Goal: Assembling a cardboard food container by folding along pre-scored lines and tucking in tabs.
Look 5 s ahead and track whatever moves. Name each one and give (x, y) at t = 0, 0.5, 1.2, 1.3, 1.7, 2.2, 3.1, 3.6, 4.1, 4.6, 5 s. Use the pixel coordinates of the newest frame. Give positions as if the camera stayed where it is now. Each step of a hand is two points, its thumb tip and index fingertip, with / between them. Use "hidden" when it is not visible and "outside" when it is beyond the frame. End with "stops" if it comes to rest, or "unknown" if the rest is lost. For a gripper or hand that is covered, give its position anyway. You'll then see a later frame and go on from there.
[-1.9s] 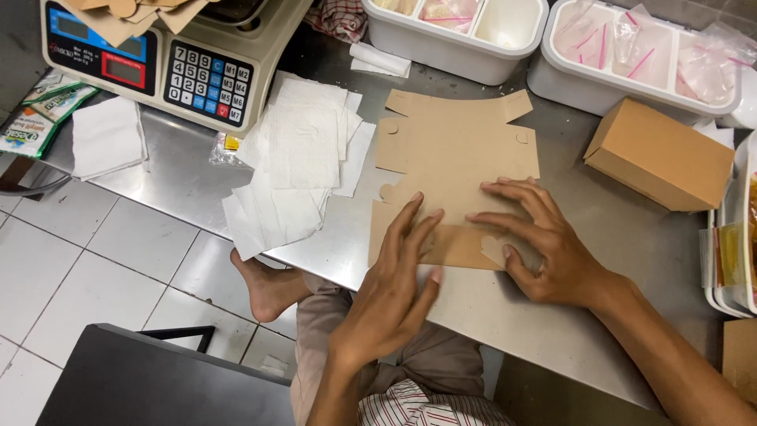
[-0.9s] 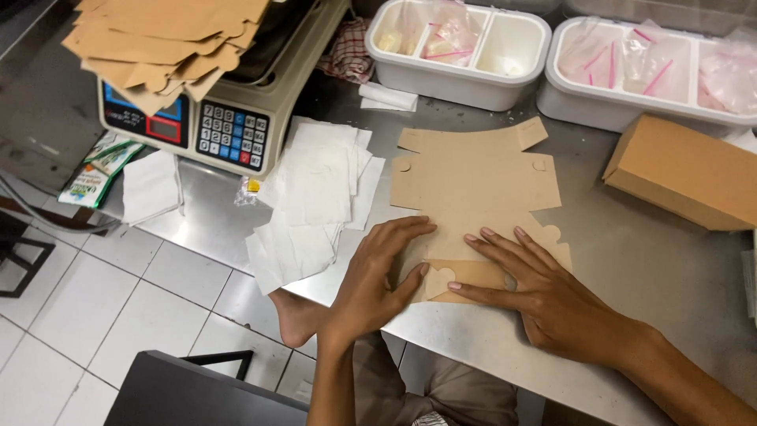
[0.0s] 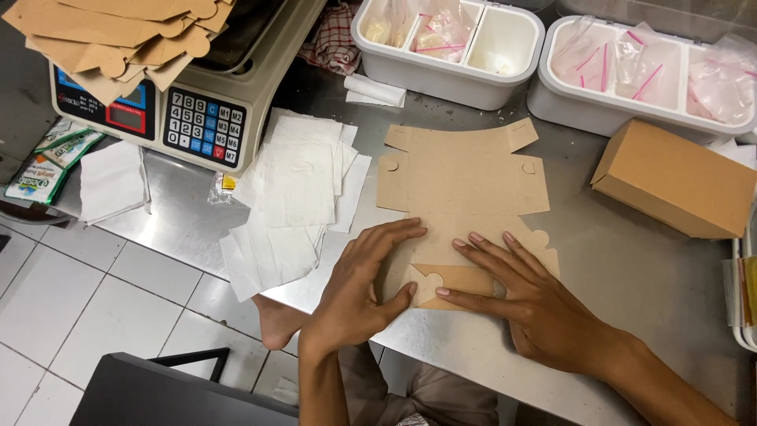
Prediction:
die-cut brown cardboard container blank: (465, 218) (464, 220) (462, 219) (463, 219) (463, 221) (465, 221) (464, 222) (465, 227) (466, 231) (502, 252) (504, 242)
left hand: (416, 283)/(426, 230) (416, 280)/(424, 233) (413, 282)/(422, 232) (411, 279)/(420, 231) (409, 269)/(416, 228) (420, 292)/(423, 231) (416, 288)/(424, 235) (452, 327)/(424, 258) (417, 326)/(435, 310) (498, 351)/(484, 318) (484, 326)/(499, 312)
right hand: (520, 305)/(439, 293) (516, 304)/(439, 293) (513, 302)/(440, 295) (513, 302)/(440, 295) (516, 305)/(440, 296) (519, 307)/(440, 297) (520, 305)/(442, 297) (503, 297)/(490, 253) (544, 299)/(498, 269) (506, 323)/(508, 311) (562, 314)/(562, 312)

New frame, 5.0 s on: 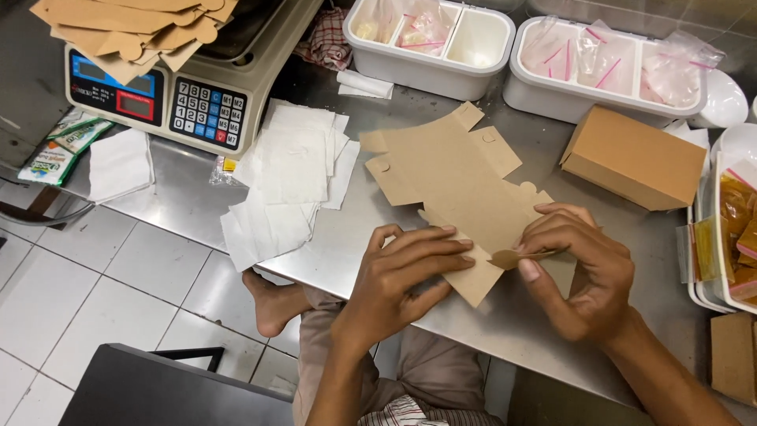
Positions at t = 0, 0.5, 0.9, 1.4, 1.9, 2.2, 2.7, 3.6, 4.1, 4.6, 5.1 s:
die-cut brown cardboard container blank: (473, 201) (467, 211) (462, 207) (456, 203) (454, 202) (452, 199) (452, 197) (454, 205) (482, 231) (465, 222) (498, 212)
left hand: (458, 278)/(469, 262) (480, 265)/(472, 257) (479, 266)/(478, 258) (475, 264)/(476, 258) (473, 264)/(474, 258) (472, 263)/(473, 259) (469, 263)/(470, 256) (471, 273)/(468, 265) (431, 293)/(433, 283) (377, 269)/(376, 251) (361, 250)/(353, 222)
right hand: (523, 261)/(523, 260) (517, 269)/(531, 277) (497, 266)/(488, 255) (480, 270)/(492, 274) (478, 275)/(486, 269) (477, 276)/(484, 272) (488, 272)/(511, 267) (574, 194)/(569, 183) (602, 195)/(608, 152) (622, 257)/(567, 219) (519, 277)/(505, 255)

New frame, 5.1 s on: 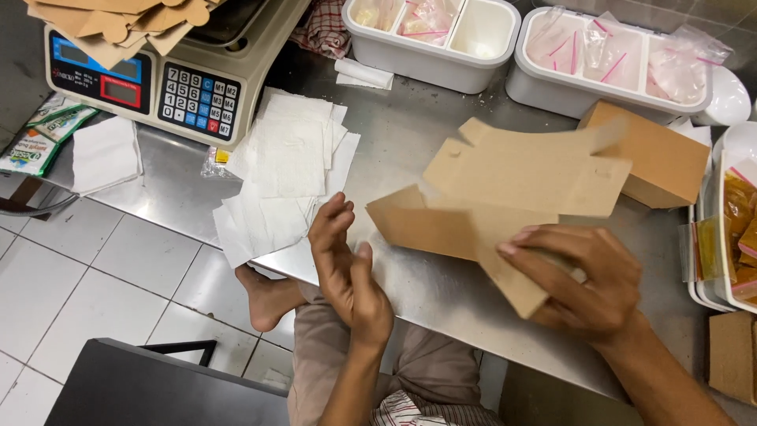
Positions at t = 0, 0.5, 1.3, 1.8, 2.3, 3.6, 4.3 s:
die-cut brown cardboard container blank: (503, 207) (476, 220) (486, 215) (496, 212) (501, 209) (475, 192) (499, 187)
left hand: (362, 246)/(353, 216) (459, 307)/(441, 259) (465, 280)/(454, 281) (466, 284)/(451, 283) (457, 293)/(455, 286) (408, 251)/(399, 262) (451, 281)/(450, 269)
right hand: (523, 274)/(509, 252) (472, 283)/(468, 279) (476, 278)/(471, 282) (476, 275)/(469, 281) (468, 281)/(459, 275) (465, 286)/(466, 291) (527, 265)/(539, 222)

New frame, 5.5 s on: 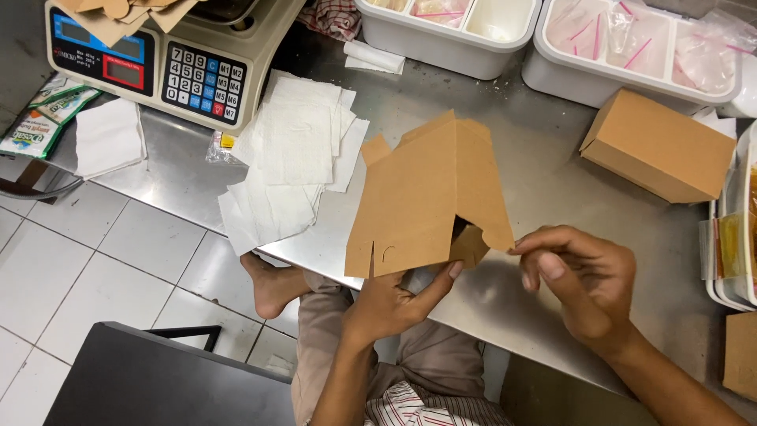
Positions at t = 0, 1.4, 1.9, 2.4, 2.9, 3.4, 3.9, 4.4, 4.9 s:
die-cut brown cardboard container blank: (432, 199) (448, 211) (438, 209) (437, 205) (431, 211) (429, 213) (424, 233) (477, 212) (464, 243)
left hand: (457, 271)/(454, 257) (472, 278)/(464, 253) (461, 283)/(470, 259) (473, 267)/(451, 260) (457, 280)/(477, 267) (478, 262)/(453, 236) (434, 212)/(457, 201) (455, 225)/(504, 209) (456, 197)/(469, 187)
right hand: (546, 256)/(519, 251) (511, 260)/(531, 267) (516, 261)/(531, 254) (518, 256)/(523, 243) (516, 255)/(520, 238) (520, 250)/(521, 236) (590, 231)/(548, 198) (620, 248)/(584, 191) (558, 278)/(560, 248)

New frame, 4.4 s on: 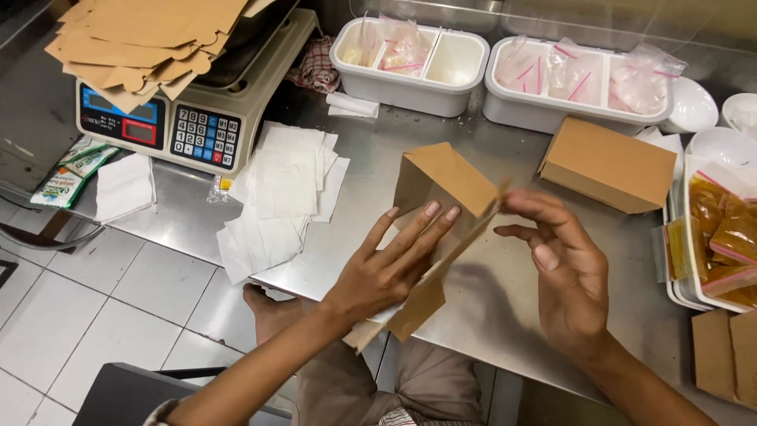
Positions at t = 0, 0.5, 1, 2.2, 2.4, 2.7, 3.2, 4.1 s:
die-cut brown cardboard container blank: (435, 231) (424, 258) (429, 255) (421, 260) (420, 259) (418, 259) (434, 259) (464, 244)
left hand: (417, 244)/(457, 227) (419, 220)/(431, 210) (444, 251)/(470, 219) (453, 280)/(449, 286) (455, 279)/(455, 272) (455, 276)/(457, 265) (476, 310)/(471, 303) (421, 321)/(415, 324)
right hand: (544, 251)/(516, 206) (498, 281)/(497, 255) (503, 285)/(497, 277) (477, 265)/(484, 253) (472, 265)/(483, 254) (467, 269)/(479, 256) (524, 226)/(505, 205) (537, 202)/(515, 178)

